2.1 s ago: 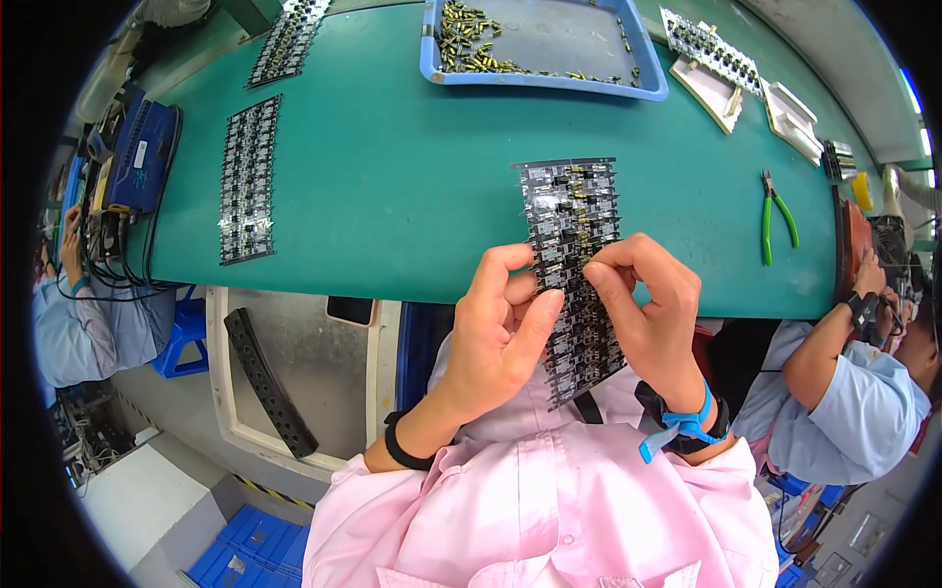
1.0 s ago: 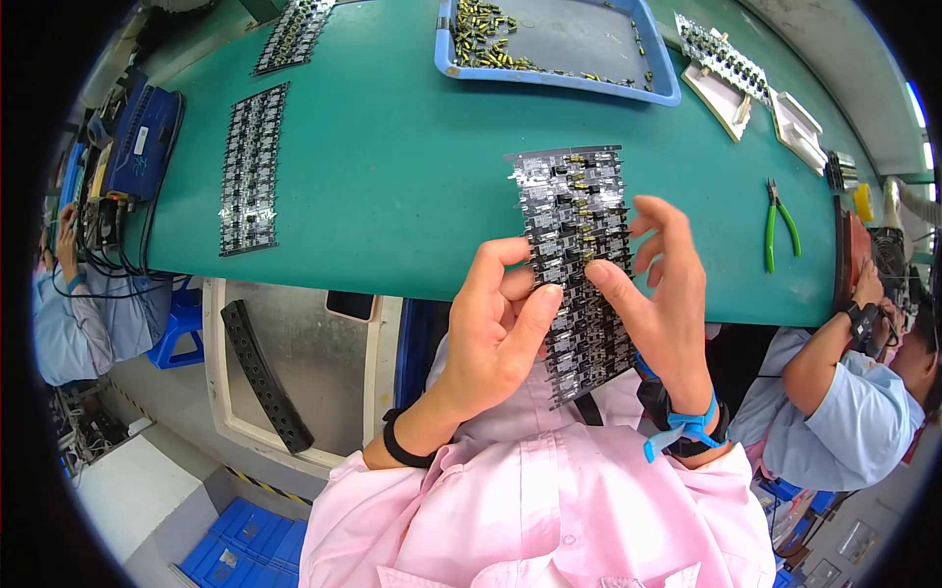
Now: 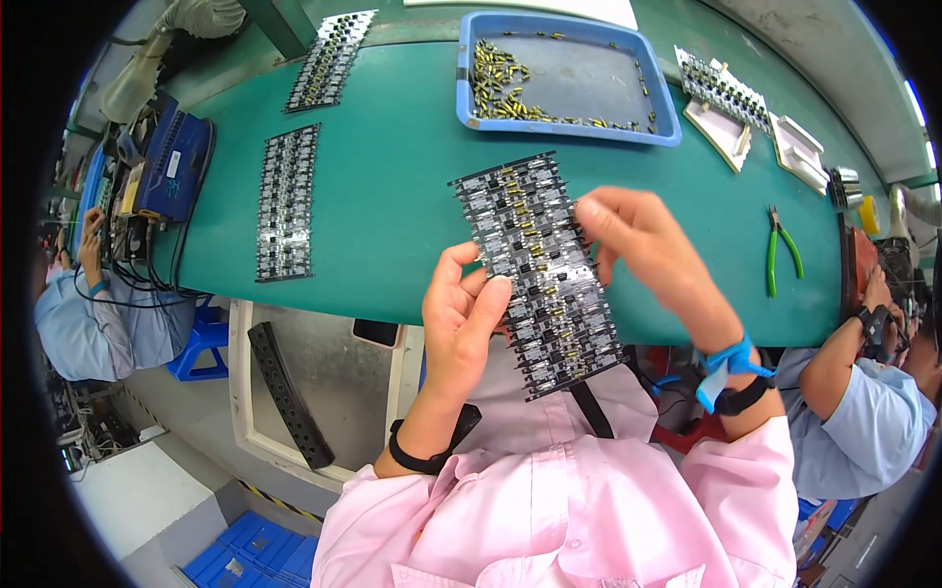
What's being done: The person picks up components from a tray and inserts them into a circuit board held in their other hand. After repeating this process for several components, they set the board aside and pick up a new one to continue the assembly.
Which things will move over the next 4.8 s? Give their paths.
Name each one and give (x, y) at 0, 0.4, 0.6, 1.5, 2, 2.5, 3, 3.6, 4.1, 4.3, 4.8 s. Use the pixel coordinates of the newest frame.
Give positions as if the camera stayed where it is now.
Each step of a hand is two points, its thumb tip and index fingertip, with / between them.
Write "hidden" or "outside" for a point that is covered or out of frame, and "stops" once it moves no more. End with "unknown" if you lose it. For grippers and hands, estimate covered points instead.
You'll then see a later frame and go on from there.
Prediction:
black circuit board panel: (537, 273) (558, 260) (557, 255) (603, 298) (599, 295) (594, 293) (599, 297) (595, 298) stops
small black and yellow capacitor: hidden hidden hidden (638, 291) (618, 299) (607, 299) (612, 306) (603, 311) stops
left hand: (502, 279)/(493, 248) (524, 268)/(504, 234) (523, 262)/(504, 231) (576, 304)/(564, 273) (575, 310)/(565, 276) stops
right hand: (577, 217)/(575, 225) (544, 81)/(546, 63) (538, 83)/(537, 67) (650, 296)/(645, 286) (632, 306)/(631, 297) (621, 305)/(621, 300) (622, 308)/(627, 306) (617, 312)/(620, 310) unknown

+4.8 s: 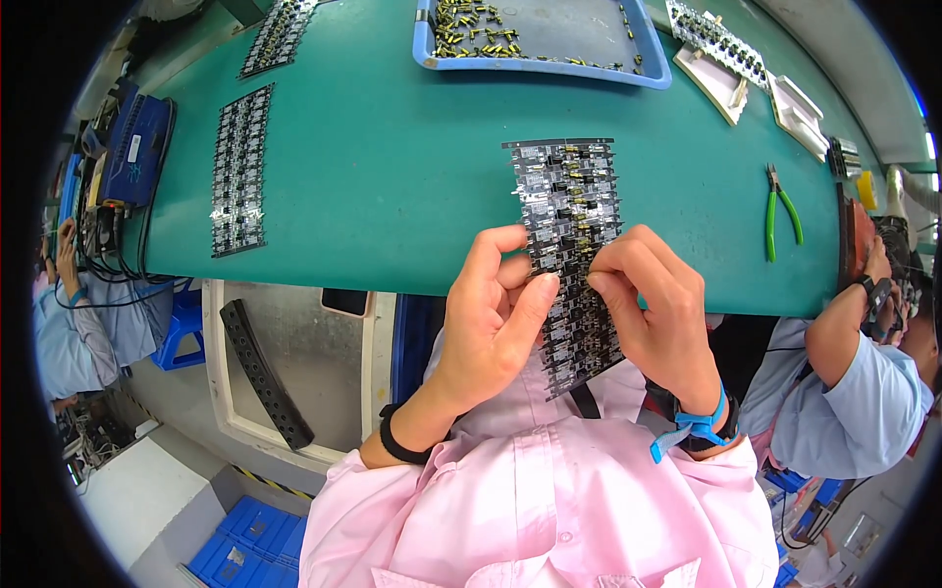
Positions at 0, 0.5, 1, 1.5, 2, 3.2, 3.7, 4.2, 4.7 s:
black circuit board panel: (575, 259) (575, 257) (575, 255) (563, 248) (501, 195) (555, 221) (587, 227) (571, 220) (566, 216)
small black and yellow capacitor: hidden hidden hidden hidden hidden (625, 45) (665, 192) (630, 222) (602, 241)
right hand: (605, 274)/(612, 271) (608, 271)/(610, 268) (605, 272)/(608, 270) (586, 261)/(593, 223) (546, 179)/(548, 165) (635, 52)/(622, 44) (681, 189)/(669, 190) (641, 227)/(639, 218) (619, 238)/(618, 235)

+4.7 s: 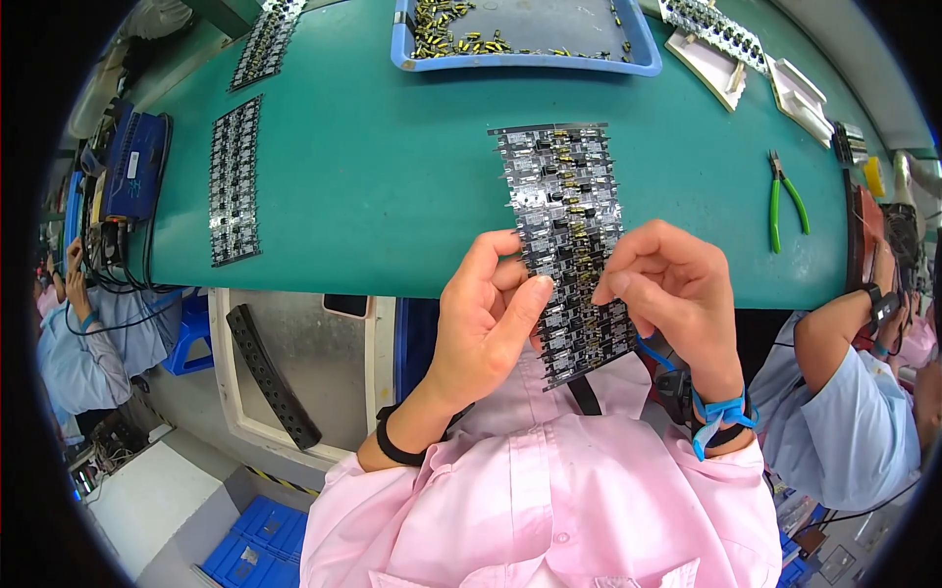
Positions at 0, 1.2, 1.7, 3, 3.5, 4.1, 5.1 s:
black circuit board panel: (570, 248) (584, 260) (596, 266) (575, 255) (574, 257) (568, 253) (578, 249)
small black and yellow capacitor: (606, 276) (620, 280) (693, 279) (632, 253) (598, 287) (590, 282) (592, 275)
left hand: (546, 281)/(536, 248) (560, 282)/(551, 248) (570, 288)/(561, 254) (551, 279)/(541, 249) (554, 287)/(540, 250) (550, 284)/(536, 248) (555, 276)/(545, 240)
right hand: (624, 275)/(622, 270) (644, 289)/(645, 281) (699, 283)/(704, 278) (642, 259)/(637, 257) (614, 290)/(616, 286) (609, 284)/(609, 280) (621, 287)/(612, 279)

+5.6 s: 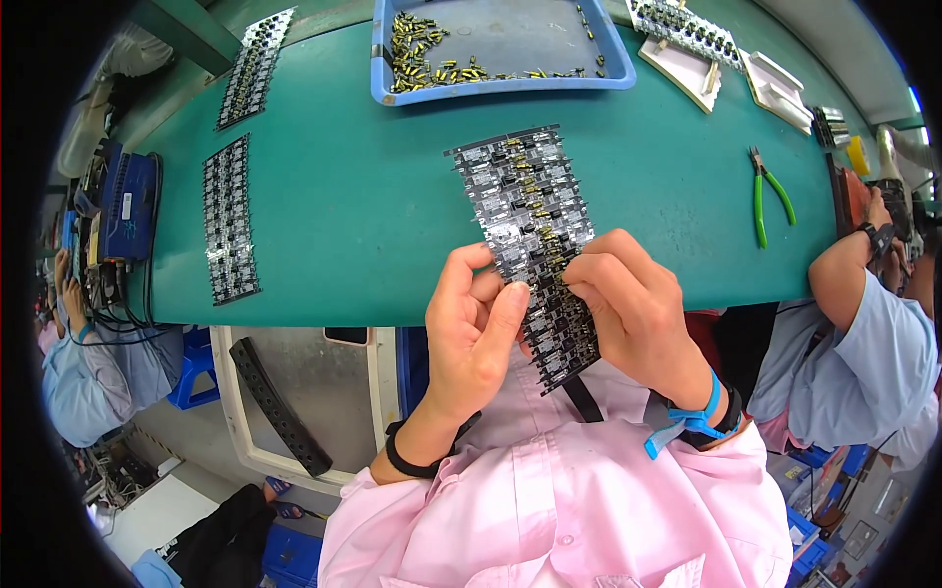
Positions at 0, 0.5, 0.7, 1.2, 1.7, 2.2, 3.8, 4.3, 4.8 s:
black circuit board panel: (540, 254) (536, 252) (536, 250) (542, 253) (543, 255) (539, 243) hidden (524, 238) (553, 239)
small black and yellow capacitor: hidden hidden hidden hidden hidden hidden (428, 22) (604, 273) (588, 290)
left hand: (522, 286)/(510, 252) (519, 285)/(507, 251) (517, 285)/(505, 251) (522, 284)/(513, 250) (523, 282)/(515, 252) (510, 271)/(498, 240) unknown
right hand: (586, 283)/(581, 277) (582, 282)/(577, 276) (584, 281)/(577, 276) (600, 297)/(579, 285) (585, 304)/(582, 290) (578, 268)/(596, 198) (434, 26)/(430, 18) (617, 277)/(614, 269) (607, 295)/(606, 286)

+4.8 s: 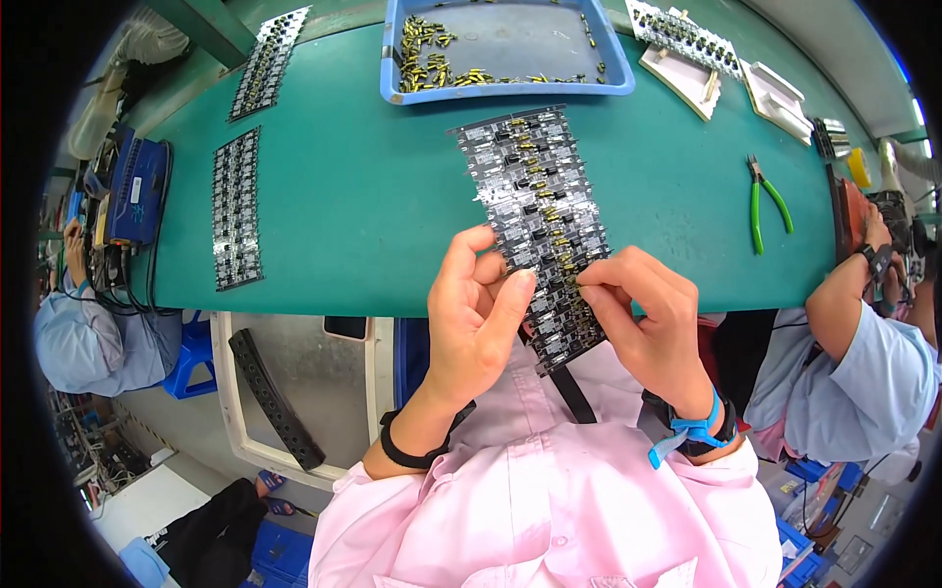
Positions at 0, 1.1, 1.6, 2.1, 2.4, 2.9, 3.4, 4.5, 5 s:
black circuit board panel: (546, 234) (544, 238) (536, 243) (465, 213) (415, 203) (423, 205) (498, 268) (618, 215) (582, 218)
small black and yellow capacitor: hidden hidden hidden hidden hidden (482, 10) (551, 117) (665, 289) (613, 291)
left hand: (529, 273)/(508, 231) (529, 275)/(508, 234) (518, 277)/(500, 234) (450, 261)/(426, 207) (395, 244)/(372, 198) (402, 243)/(376, 198) (477, 315)/(446, 252) (601, 264)/(573, 207) (563, 267)/(541, 210)
right hand: (596, 289)/(595, 280) (588, 295)/(587, 292) (574, 291)/(584, 243) (526, 230)/(531, 192) (493, 60)/(482, 41) (472, 26)/(470, 16) (574, 125)/(562, 128) (678, 291)/(685, 284) (630, 292)/(634, 285)

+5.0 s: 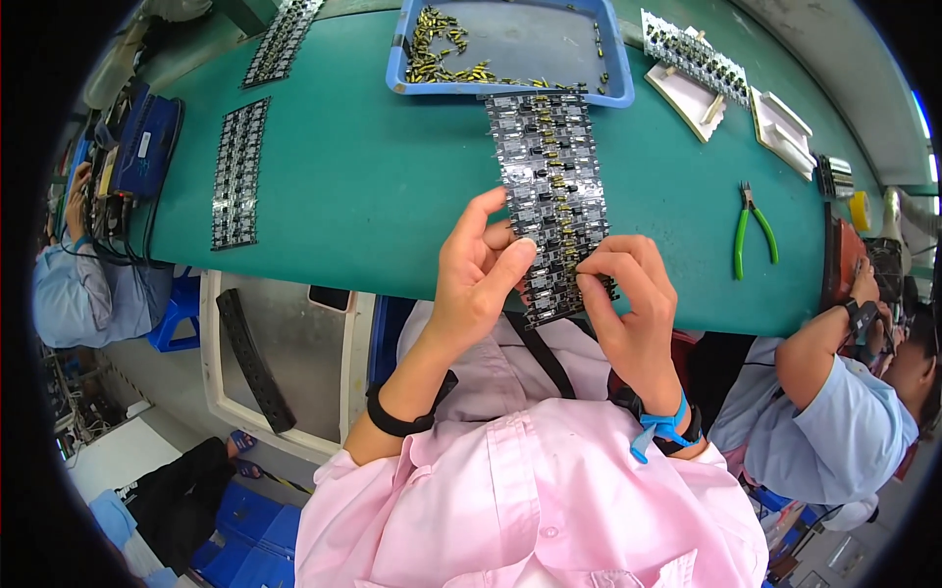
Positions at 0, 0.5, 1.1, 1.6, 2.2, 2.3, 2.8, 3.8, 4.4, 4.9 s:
black circuit board panel: (553, 201) (558, 197) (553, 190) (553, 195) (531, 177) (525, 174) (447, 131) (440, 133) (484, 145) (476, 149)
small black and yellow capacitor: (577, 272) (583, 261) (576, 253) (573, 259) (565, 240) (559, 237) hidden hidden hidden hidden
small black and yellow capacitor: hidden hidden hidden hidden hidden hidden hidden outside (536, 218) (522, 220)
left hand: (530, 243)/(518, 191) (537, 236)/(528, 185) (536, 229)/(525, 181) (537, 233)/(525, 187) (519, 215)/(501, 169) (512, 212)/(494, 167) (432, 177)/(413, 144) (412, 178)/(396, 143) (474, 191)/(455, 153) (467, 197)/(452, 158)
right hand: (594, 275)/(596, 268) (596, 268)/(600, 262) (590, 260)/(595, 255) (587, 263)/(589, 258) (568, 238)/(588, 198) (563, 230)/(573, 197) (521, 168)/(520, 149) outside/(518, 6) (551, 225)/(553, 218) (536, 226)/(540, 219)

